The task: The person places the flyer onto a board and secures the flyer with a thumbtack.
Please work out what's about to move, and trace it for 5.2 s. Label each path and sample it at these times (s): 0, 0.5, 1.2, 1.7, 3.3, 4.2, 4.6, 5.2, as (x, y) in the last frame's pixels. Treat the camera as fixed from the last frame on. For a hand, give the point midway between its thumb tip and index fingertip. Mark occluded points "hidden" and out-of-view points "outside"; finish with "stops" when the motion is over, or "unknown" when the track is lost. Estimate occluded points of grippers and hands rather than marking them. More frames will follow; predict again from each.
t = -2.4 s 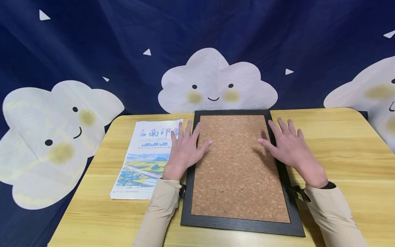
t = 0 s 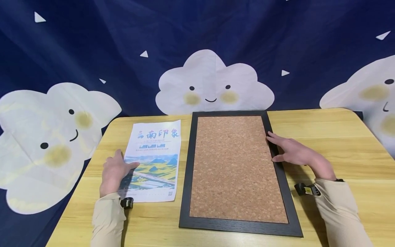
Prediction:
colorful landscape flyer: (149, 160) (149, 158) (146, 133) (177, 131) (231, 159) stops
small thumbtack: hidden hidden (305, 165) (305, 165) (305, 165) hidden hidden (282, 140)
left hand: (126, 159) (122, 152) (106, 128) (141, 125) (202, 155) (205, 164) stops

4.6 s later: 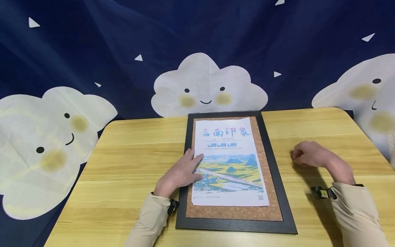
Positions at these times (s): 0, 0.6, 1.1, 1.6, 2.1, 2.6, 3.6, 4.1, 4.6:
small thumbtack: hidden (275, 139) (264, 127) (244, 119) (234, 124) (229, 127) stops

